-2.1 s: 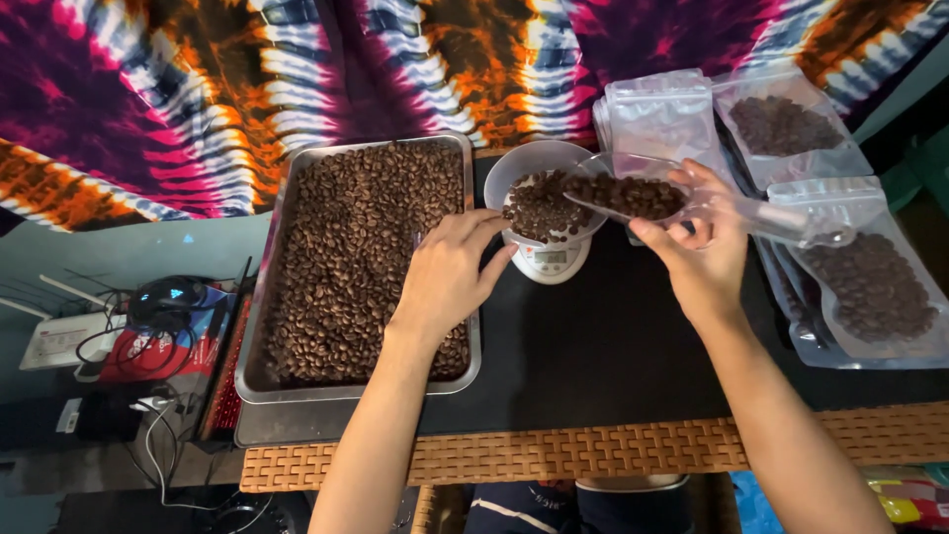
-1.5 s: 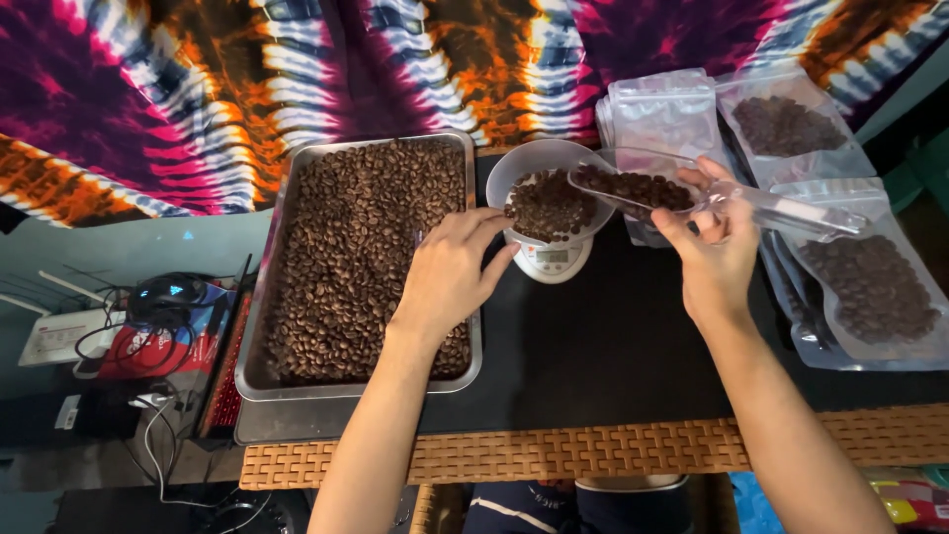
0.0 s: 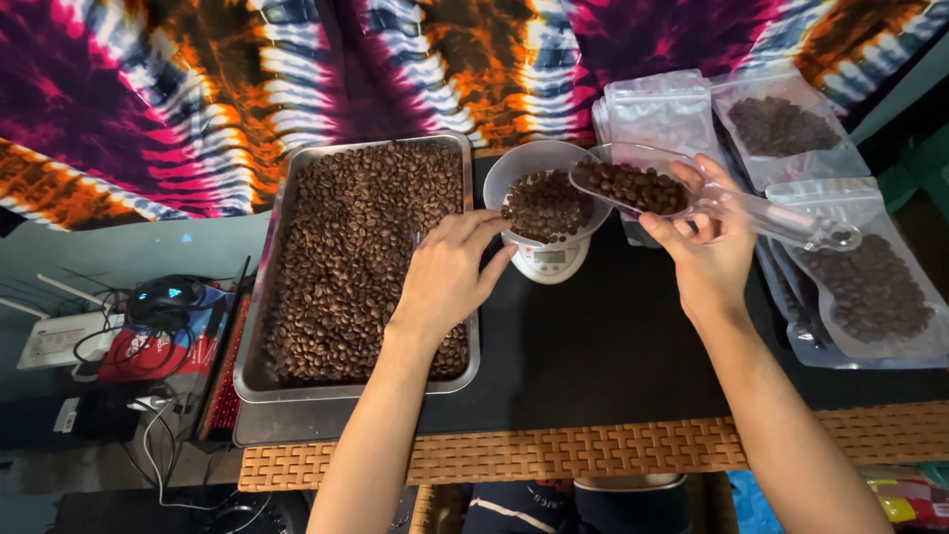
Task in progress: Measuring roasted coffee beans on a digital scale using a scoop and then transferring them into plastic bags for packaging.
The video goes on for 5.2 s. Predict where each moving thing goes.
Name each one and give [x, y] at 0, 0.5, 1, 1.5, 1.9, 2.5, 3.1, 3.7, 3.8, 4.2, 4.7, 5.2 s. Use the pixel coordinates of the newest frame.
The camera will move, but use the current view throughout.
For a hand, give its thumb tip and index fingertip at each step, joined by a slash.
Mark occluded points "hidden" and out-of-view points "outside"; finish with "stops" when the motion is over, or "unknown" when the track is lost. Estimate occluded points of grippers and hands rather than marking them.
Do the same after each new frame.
right hand: [637, 213]/[698, 158] [640, 210]/[694, 158] [639, 210]/[689, 160] [635, 213]/[687, 160] [643, 210]/[694, 160] [645, 207]/[701, 157] [664, 193]/[705, 160] [654, 200]/[703, 158] [654, 200]/[703, 158] [637, 214]/[692, 157] stops

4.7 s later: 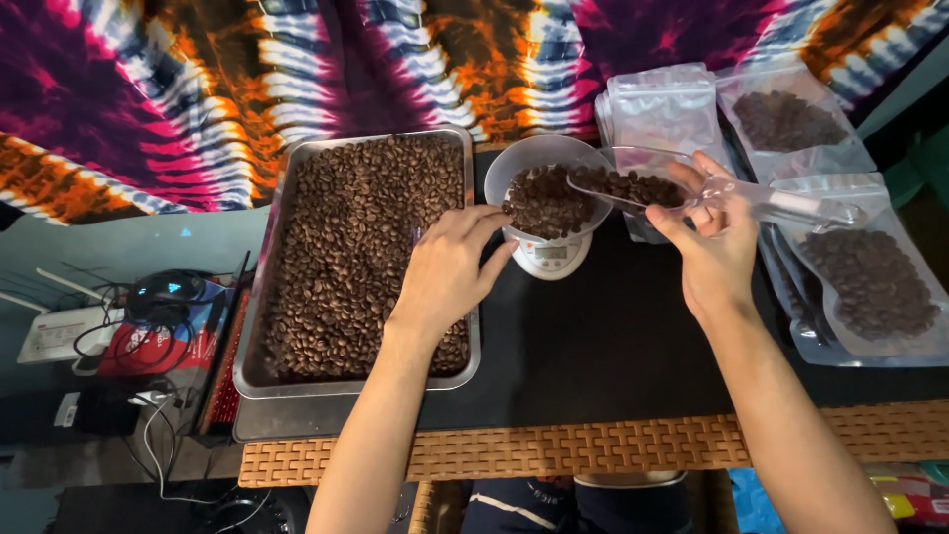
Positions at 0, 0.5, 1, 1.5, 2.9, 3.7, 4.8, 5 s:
clear plastic scoop: [691, 188] [692, 188] [696, 188] [699, 187] [420, 271] [411, 280] stops
zip-top plastic pouch: [666, 129] [666, 129] [666, 129] [666, 129] [666, 129] [666, 129] [590, 335] [600, 342]
left hand: [513, 245]/[509, 220] [513, 246]/[509, 220] [514, 244]/[509, 220] [512, 245]/[510, 220] [367, 211]/[377, 189] [431, 199]/[424, 172] [568, 281]/[563, 276] [600, 297]/[601, 306]
right hand: [645, 206]/[699, 153] [646, 207]/[700, 155] [638, 212]/[696, 152] [656, 198]/[709, 152] [466, 371]/[459, 318] [623, 220]/[632, 199] [600, 460]/[594, 428] [627, 365]/[629, 328]

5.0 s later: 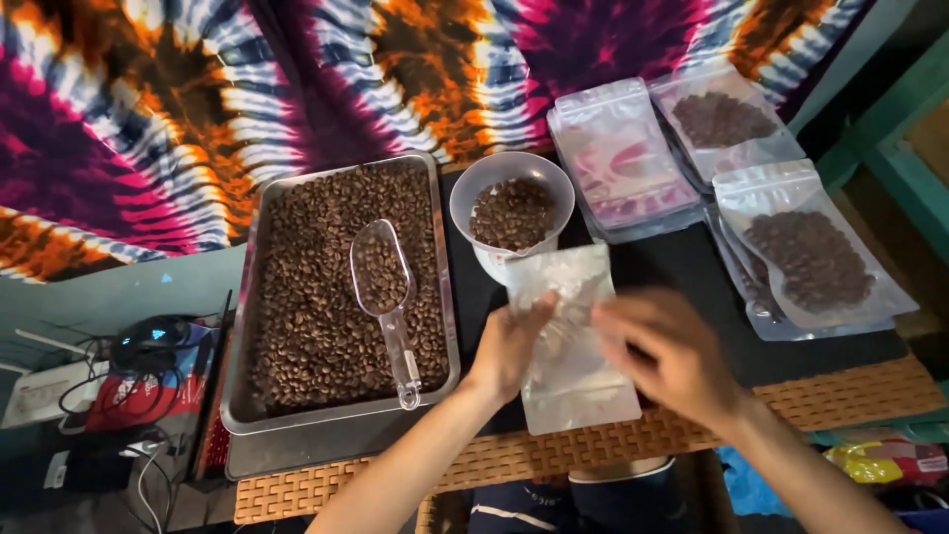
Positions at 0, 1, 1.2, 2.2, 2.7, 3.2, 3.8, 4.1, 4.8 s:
translucent plastic bowl: [512, 203] [512, 203] [512, 203] [512, 203] [525, 185] [533, 195] [536, 201] stops
zip-top plastic pouch: [572, 340] [571, 382] [572, 389] [561, 355] stops
left hand: [566, 296]/[571, 306] [573, 332]/[561, 346] [573, 339]/[555, 359] [569, 310]/[549, 292] [569, 299]/[557, 295] stops
right hand: [594, 357]/[593, 322] [560, 315]/[600, 321] [545, 307]/[609, 331] [552, 199]/[582, 188] [584, 210]/[588, 170] [602, 224]/[608, 167] [610, 219]/[612, 168] stops

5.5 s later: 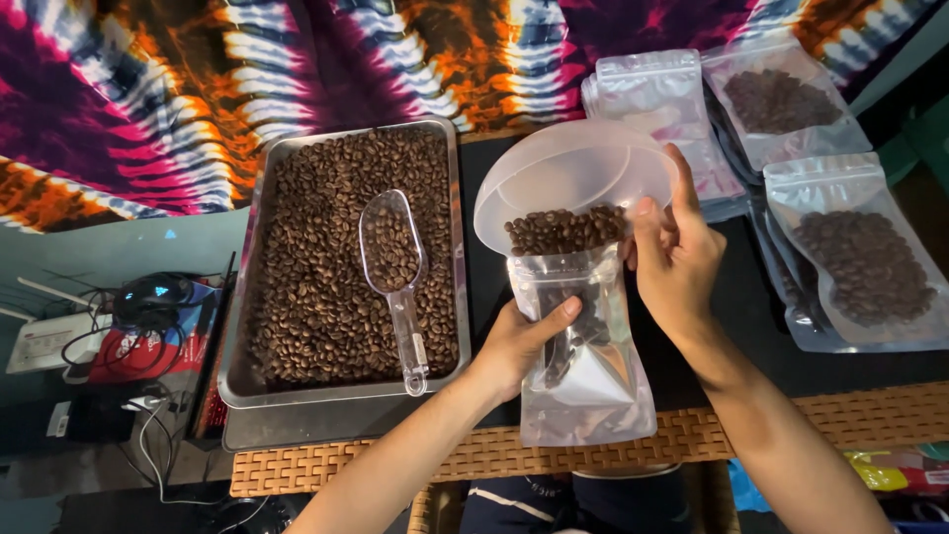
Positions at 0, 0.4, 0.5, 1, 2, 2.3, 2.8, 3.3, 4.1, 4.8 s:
translucent plastic bowl: [574, 190] [579, 195] [583, 199] [580, 199] [546, 168] [536, 180] stops
zip-top plastic pouch: [580, 346] [580, 347] [582, 348] [582, 347] [581, 351] [582, 349] [564, 328] [578, 326] [574, 329] [568, 318]
left hand: [589, 295]/[577, 286] [592, 298]/[580, 289] [591, 301]/[581, 292] [590, 296]/[581, 296] [596, 319]/[587, 321] [591, 326]/[587, 316] [547, 284]/[558, 273] [535, 242]/[535, 246] [552, 265]/[560, 262] [539, 263]/[538, 274]
right hand: [649, 204]/[668, 156] [659, 208]/[680, 163] [664, 212]/[689, 170] [657, 209]/[677, 170] [598, 185]/[614, 149] [575, 200]/[592, 163] [642, 311]/[622, 291] [649, 295]/[650, 281] [611, 267]/[618, 223] [600, 269]/[629, 212]

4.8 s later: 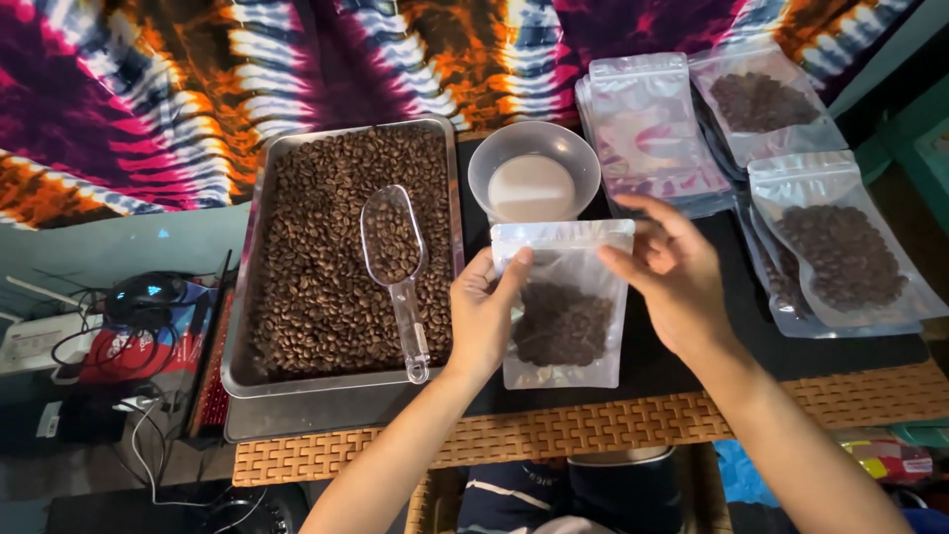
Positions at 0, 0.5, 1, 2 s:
zip-top plastic pouch: [562, 304] [563, 306] [619, 287] [837, 239]
left hand: [534, 251]/[534, 262] [559, 243]/[547, 267] [576, 216]/[588, 235] [809, 254]/[767, 192]
right hand: [592, 257]/[620, 203] [572, 256]/[600, 210] [637, 306]/[640, 281] [831, 226]/[875, 182]

